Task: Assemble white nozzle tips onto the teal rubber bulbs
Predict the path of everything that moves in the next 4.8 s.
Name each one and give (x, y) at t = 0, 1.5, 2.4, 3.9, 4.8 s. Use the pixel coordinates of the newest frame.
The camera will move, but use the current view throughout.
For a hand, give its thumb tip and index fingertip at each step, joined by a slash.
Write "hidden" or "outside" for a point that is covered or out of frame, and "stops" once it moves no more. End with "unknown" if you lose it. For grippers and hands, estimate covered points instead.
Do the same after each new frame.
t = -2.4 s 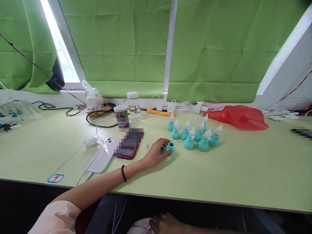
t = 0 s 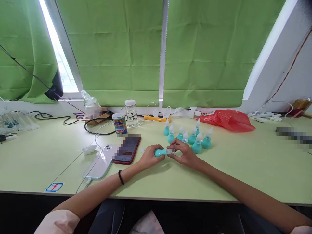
teal rubber bulb: (160, 153) (157, 151) (159, 158) (168, 151) (176, 153)
clear plastic nozzle base: (170, 151) (168, 150) (168, 158) (175, 141) (167, 147)
white nozzle tip: (143, 151) (143, 151) (143, 151) hidden (160, 143)
left hand: (163, 156)/(165, 152) (164, 153)/(164, 154) (166, 163)/(162, 161) (159, 148)/(162, 135) (163, 142)/(163, 142)
right hand: (170, 155)/(166, 150) (172, 154)/(168, 147) (169, 160)/(169, 163) (173, 144)/(173, 145) (169, 152)/(168, 150)

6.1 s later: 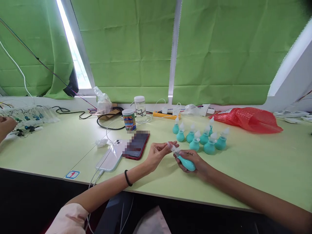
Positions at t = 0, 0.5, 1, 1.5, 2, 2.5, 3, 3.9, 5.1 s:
teal rubber bulb: (188, 164) (190, 163) (192, 155) (207, 155) (194, 145) (187, 153) (188, 160) (189, 155) (190, 154)
clear plastic nozzle base: (177, 153) (180, 152) (183, 145) (199, 140) (188, 134) (186, 146) (182, 149) (185, 144) (188, 142)
white nozzle tip: (172, 148) (174, 147) (178, 139) (195, 133) (183, 129) (182, 140) (179, 143) (183, 140) hidden
white smartphone: (112, 155) (112, 155) (115, 153) (112, 149) (107, 152) stops
left hand: (172, 146)/(179, 149) (177, 148)/(182, 147) (120, 162)/(113, 142) (112, 154)/(106, 139) (182, 136)/(186, 125) (187, 139)/(184, 143) (178, 137)/(175, 144) (180, 140)/(180, 146) (184, 144)/(187, 141)
right hand: (179, 152)/(176, 159) (181, 153)/(179, 159) (185, 147)/(181, 149) (200, 146)/(197, 145) (188, 140)/(187, 137) (183, 150)/(182, 147) (179, 155)/(181, 157) (184, 146)/(181, 145) (186, 143)/(185, 144)

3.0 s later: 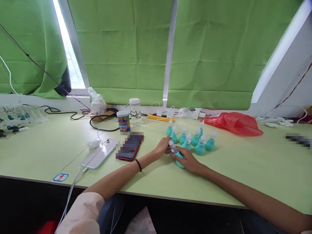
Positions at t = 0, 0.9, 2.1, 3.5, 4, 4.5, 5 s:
clear plastic nozzle base: (174, 150) (177, 145) (180, 143) (178, 144) stops
left hand: (171, 139)/(168, 145) (173, 141)/(172, 147) (176, 145)/(179, 143) (174, 145)/(172, 146) (175, 144)/(177, 145) (173, 146)/(171, 147) (175, 146)/(172, 147)
right hand: (172, 156)/(173, 157) (176, 147)/(173, 147) (178, 144)/(177, 145) (177, 144)/(176, 146) stops

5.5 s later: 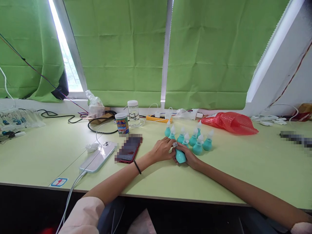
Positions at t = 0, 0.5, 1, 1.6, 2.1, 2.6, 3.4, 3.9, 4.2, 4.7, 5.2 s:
teal rubber bulb: (181, 156) (181, 155) (183, 155) (180, 162) (179, 156) (179, 157) (180, 155) (174, 148) (171, 151) stops
clear plastic nozzle base: (175, 146) (176, 144) (178, 144) (175, 153) hidden hidden (173, 147) hidden hidden hidden hidden
left hand: (174, 149)/(176, 144) (175, 146)/(174, 146) (175, 147)/(175, 146) (161, 143)/(161, 144) (180, 152)/(174, 154) (180, 147)/(171, 154) (173, 138)/(169, 148) (170, 142)/(168, 142) (169, 144)/(165, 144) (166, 139)/(165, 139) (175, 147)/(167, 148)
right hand: (175, 147)/(175, 148) (177, 145)/(176, 147) (178, 143)/(177, 147) (171, 161)/(173, 160) (174, 159)/(173, 161) (174, 159)/(177, 162) (177, 158)/(177, 158) (173, 150)/(170, 144) (172, 153)/(169, 144) (177, 149)/(176, 142) (182, 144)/(179, 136)

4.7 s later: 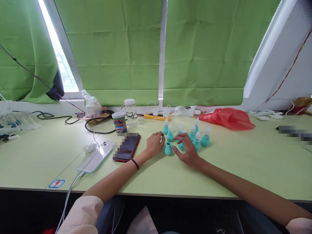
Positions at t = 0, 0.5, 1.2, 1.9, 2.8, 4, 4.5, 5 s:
teal rubber bulb: (168, 150) (168, 148) (160, 139) stops
white nozzle tip: hidden hidden (178, 136) (171, 144) (171, 139) hidden hidden (165, 151)
clear plastic nozzle base: hidden hidden (178, 139) (174, 146) (175, 140) stops
left hand: (164, 137)/(163, 137) (172, 144)/(165, 146) (165, 136)/(158, 135) (174, 137)/(168, 148) (172, 142)/(169, 144) (171, 145)/(170, 146) (171, 144)/(170, 146) (170, 138)/(171, 140)
right hand: (175, 147)/(173, 139) (180, 142)/(177, 134) (176, 144)/(177, 132) (175, 151)/(172, 147) (175, 144)/(177, 138) (175, 145)/(178, 142) stops

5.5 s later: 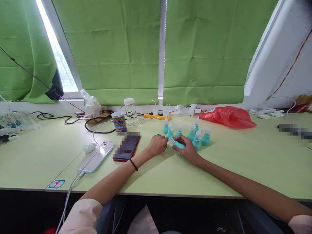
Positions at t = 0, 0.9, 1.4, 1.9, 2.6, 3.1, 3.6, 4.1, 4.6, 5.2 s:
clear plastic nozzle base: (172, 140) (172, 149) (171, 144) hidden hidden hidden (161, 148) hidden hidden hidden
teal rubber bulb: (196, 144) (196, 144) (196, 144) (196, 144) (195, 147) (193, 150) (187, 168) (175, 153) (172, 150) (170, 145)
white nozzle tip: (198, 133) (198, 133) (198, 133) (198, 133) (195, 133) (193, 133) (187, 144) hidden hidden hidden
left hand: (166, 143)/(166, 144) (175, 141)/(167, 150) (173, 134)/(166, 145) (171, 144)/(164, 140) (169, 140)/(166, 138) (178, 148)/(174, 144) (190, 165)/(189, 163) (181, 152)/(178, 154) (177, 149)/(178, 146) (175, 144)/(174, 141)
right hand: (174, 147)/(175, 142) (171, 154)/(171, 152) (173, 149)/(176, 148) (174, 143)/(175, 142) (184, 132)/(187, 128) (187, 133)/(196, 142) (185, 142)/(195, 153) (180, 138)/(189, 148) (178, 141)/(184, 151) (171, 156)/(174, 155)

